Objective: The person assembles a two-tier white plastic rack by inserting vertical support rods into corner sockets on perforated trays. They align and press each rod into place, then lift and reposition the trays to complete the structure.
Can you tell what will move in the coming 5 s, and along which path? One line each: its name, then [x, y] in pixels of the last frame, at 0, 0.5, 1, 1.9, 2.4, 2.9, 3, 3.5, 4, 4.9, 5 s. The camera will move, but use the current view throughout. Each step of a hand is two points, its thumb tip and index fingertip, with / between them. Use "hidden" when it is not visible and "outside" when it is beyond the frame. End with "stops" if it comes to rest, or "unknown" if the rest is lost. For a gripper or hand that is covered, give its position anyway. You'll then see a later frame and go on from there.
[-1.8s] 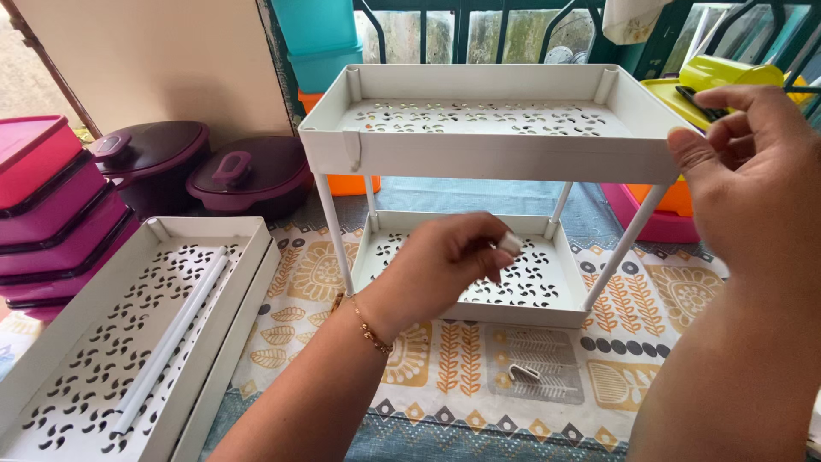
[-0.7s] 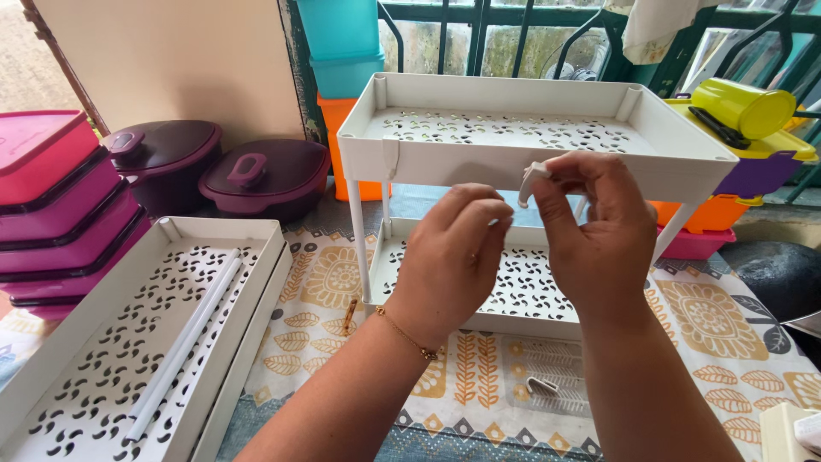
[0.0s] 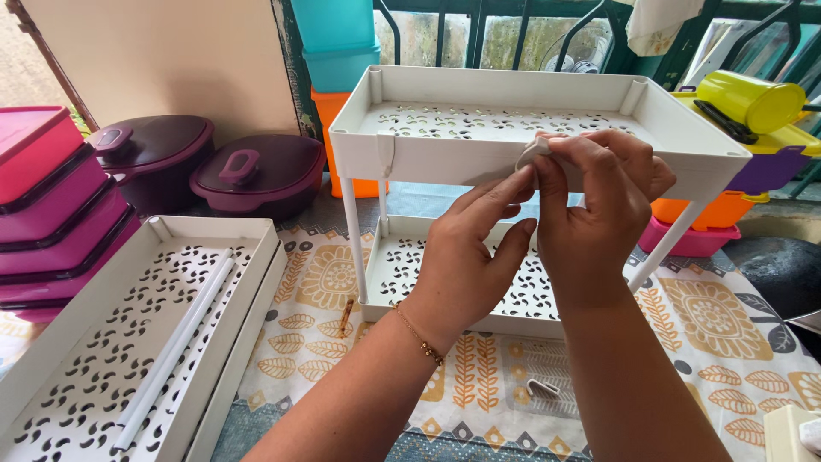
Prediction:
small white plastic hook: [531, 153] [520, 140] [519, 143] [517, 147] [516, 153] [517, 158] stops
small white plastic hook: [543, 388] [543, 388] [543, 388] [543, 388] [543, 388] [543, 388] [543, 388] hidden hidden [589, 183] [637, 156]
left hand: [531, 223]/[535, 162] [524, 215]/[522, 154] [521, 218]/[521, 157] [520, 217]/[519, 163] [513, 217]/[515, 168] [501, 216]/[516, 170] [503, 218]/[516, 171] [577, 365]/[576, 349] [580, 375]/[574, 369] [532, 231]/[536, 183] [530, 229]/[534, 174]
right hand: [534, 153]/[549, 151] [539, 163]/[536, 134] [543, 173]/[536, 135] [539, 172]/[526, 131] [533, 186]/[525, 145] [549, 195]/[529, 149] [546, 196]/[529, 148] [755, 180]/[747, 152] [699, 170]/[689, 151] [587, 176]/[599, 162] [640, 147]/[659, 135]

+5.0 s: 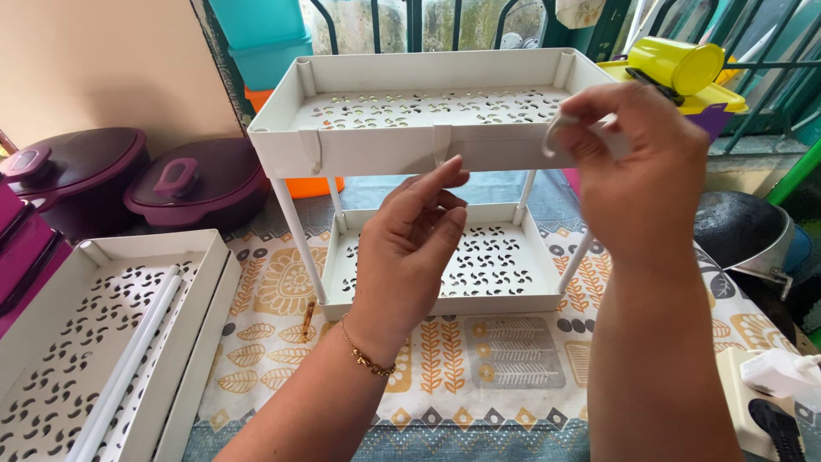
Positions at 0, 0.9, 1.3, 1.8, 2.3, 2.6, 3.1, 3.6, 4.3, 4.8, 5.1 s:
small white plastic hook: [555, 133] [600, 128] [596, 135] [596, 144] [588, 150] stops
left hand: [462, 217]/[459, 162] [454, 218]/[451, 163] [455, 217]/[451, 163] [455, 217]/[452, 163] [247, 143]/[205, 99] [275, 141]/[270, 132] [276, 136]/[244, 110] [256, 151]/[277, 133] [170, 170]/[218, 114] [165, 172]/[202, 121] [241, 159]/[274, 127]
right hand: [556, 124]/[570, 111] [600, 120]/[606, 101] [599, 124]/[598, 114] [595, 135]/[593, 116] [663, 149]/[667, 118] [634, 151]/[640, 130] [654, 107]/[648, 118] [679, 130]/[666, 116] [755, 130]/[679, 74] [767, 144]/[701, 89] [710, 133]/[651, 77]

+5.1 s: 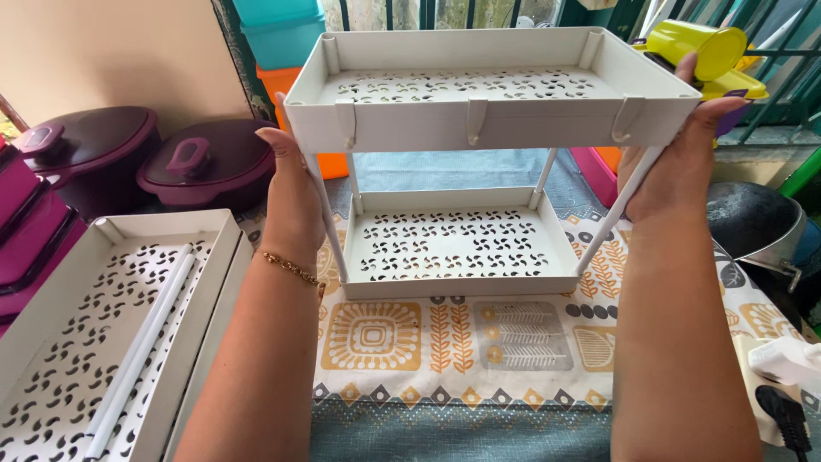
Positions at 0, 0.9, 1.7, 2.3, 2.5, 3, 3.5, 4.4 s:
two-tier white plastic rack: [472, 157] [482, 140] [482, 138] [500, 146] [483, 155] [475, 160] [475, 170] [467, 175]
small white plastic hook: [476, 122] [476, 122] [481, 98] [430, 63] [438, 125] [392, 120] [390, 126] [386, 129]
small white plastic hook: [626, 119] [626, 119] [631, 99] [532, 114] hidden hidden hidden hidden
left hand: [262, 127]/[292, 99] [351, 112]/[325, 59] [359, 113]/[326, 47] [430, 173]/[408, 130] [497, 247]/[446, 214] [426, 221]/[407, 221] [416, 223]/[396, 229] [409, 226]/[395, 229]
right hand: [739, 109]/[678, 53] [653, 102]/[646, 50] [642, 104]/[673, 53] [540, 110]/[565, 106] [522, 161]/[531, 114] [643, 109]/[644, 94] [687, 38]/outside [567, 35]/outside

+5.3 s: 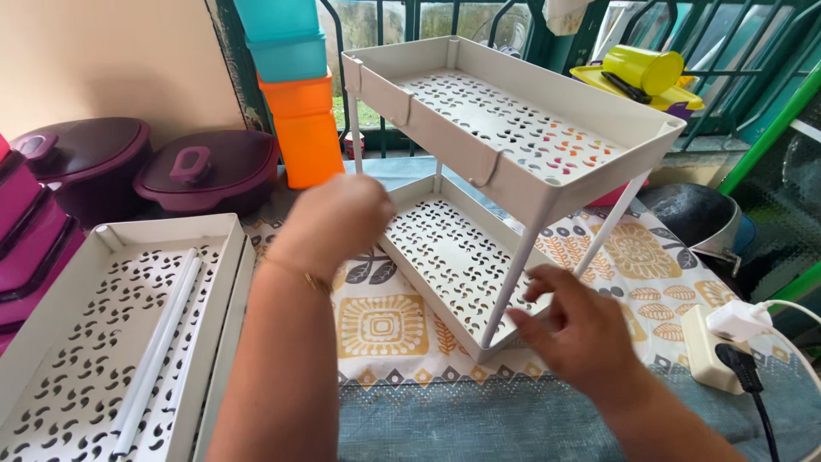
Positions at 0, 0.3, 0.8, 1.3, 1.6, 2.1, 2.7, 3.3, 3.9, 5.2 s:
two-tier white plastic rack: [481, 186] [481, 184] [480, 161] [464, 139] [463, 128] [463, 120] [457, 117] [456, 110] [456, 119] [456, 119]
small white plastic hook: [402, 108] [402, 107] [440, 103] [459, 88] [461, 80] [459, 75] [450, 70] [448, 59] stops
small white plastic hook: [485, 167] [488, 167] [557, 141] [566, 97] [563, 81] [562, 76] [548, 72] [544, 61] [539, 66] [539, 66]
white perforated tray: [115, 336] [115, 336] [115, 336] [115, 336] [115, 336] [115, 336] [115, 336] [115, 336] [115, 336] [154, 327]
bunch of white support rods: [158, 349] [158, 349] [158, 349] [158, 349] [158, 349] [158, 349] [158, 349] [158, 349] [158, 349] [181, 330]
left hand: [375, 210]/[378, 217] [364, 199]/[340, 169] [377, 204]/[332, 158] [380, 214]/[345, 174] [386, 218]/[348, 179] [397, 227]/[397, 211] [394, 245]/[390, 209] [411, 238]/[389, 207] [316, 207]/[287, 196] [262, 280]/[264, 279]
right hand: [510, 310]/[534, 270] [486, 319]/[499, 293] [549, 279]/[550, 258] [557, 203]/[564, 190] [547, 188]/[562, 172] [502, 221]/[495, 212] [490, 228]/[490, 200] [474, 231]/[485, 199] [480, 233]/[485, 204] [484, 233]/[486, 220]

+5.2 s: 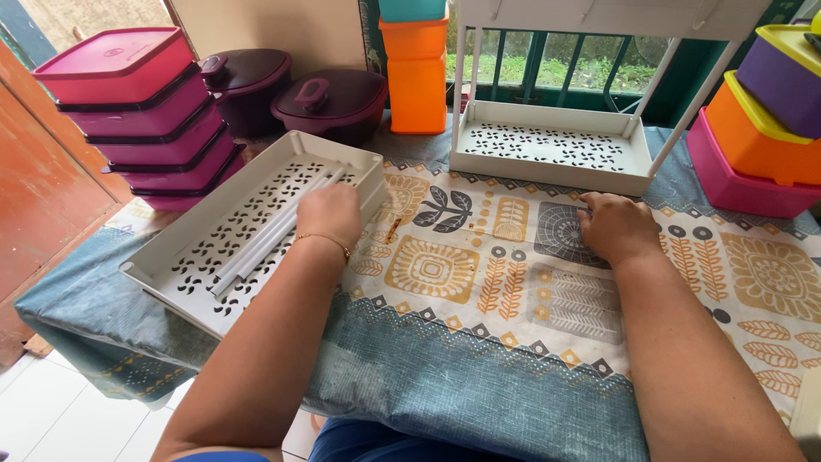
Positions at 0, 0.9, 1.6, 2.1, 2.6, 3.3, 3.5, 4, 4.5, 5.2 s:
white perforated tray: [257, 225] [455, 236] [538, 226] [570, 206] [586, 189] [571, 196] [577, 209] [552, 255] [545, 251] [537, 249]
white perforated tray: [272, 250] [272, 250] [272, 250] [329, 234] [497, 273] [542, 289] [533, 305] stops
bunch of white support rods: [273, 231] [444, 223] [547, 224] [578, 217] [583, 213] [565, 241] [568, 249] [553, 297] [553, 298] [524, 293]
left hand: [344, 207]/[347, 208] [496, 298]/[505, 287] [464, 283]/[448, 276] [356, 271]/[354, 269] [476, 323]/[487, 313] [538, 332]/[541, 318] [556, 327]/[561, 303] [446, 206]/[436, 182] [423, 227]/[435, 184] [422, 228]/[436, 188]
right hand: [580, 213]/[586, 199] [590, 200]/[598, 198] [655, 210]/[644, 212] [712, 185]/[697, 191] [745, 165]/[726, 174] [733, 169]/[710, 175] [723, 176]/[708, 181] [692, 235]/[679, 240] [636, 248]/[642, 239] [585, 319]/[575, 273]

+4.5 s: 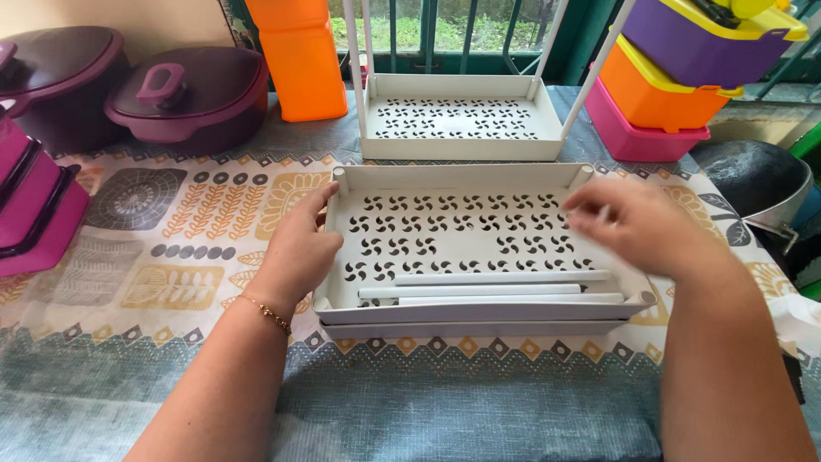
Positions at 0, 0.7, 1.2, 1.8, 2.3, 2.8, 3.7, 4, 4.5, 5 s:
white perforated tray: [475, 244] [469, 245] [472, 245] [472, 248] [473, 249] [447, 240] [117, 263] [136, 279] [162, 285] [180, 280]
bunch of white support rods: [490, 289] [459, 290] [471, 250] [683, 159] [618, 197] [616, 225] [610, 228] [610, 228] [610, 228] [601, 203]
left hand: [332, 238]/[337, 182] [331, 239]/[339, 187] [335, 235]/[336, 186] [334, 235]/[334, 183] [336, 236]/[336, 184] [303, 219]/[309, 219] outside outside [32, 336]/[8, 328] [451, 275]/[443, 252]
right hand: [564, 222]/[566, 210] [527, 309]/[507, 258] [533, 286]/[516, 243] [701, 225]/[711, 221] [629, 250]/[643, 246] [615, 231]/[635, 225] [611, 230]/[630, 224] [614, 229]/[631, 223] [610, 233]/[625, 219] [605, 241]/[610, 231]

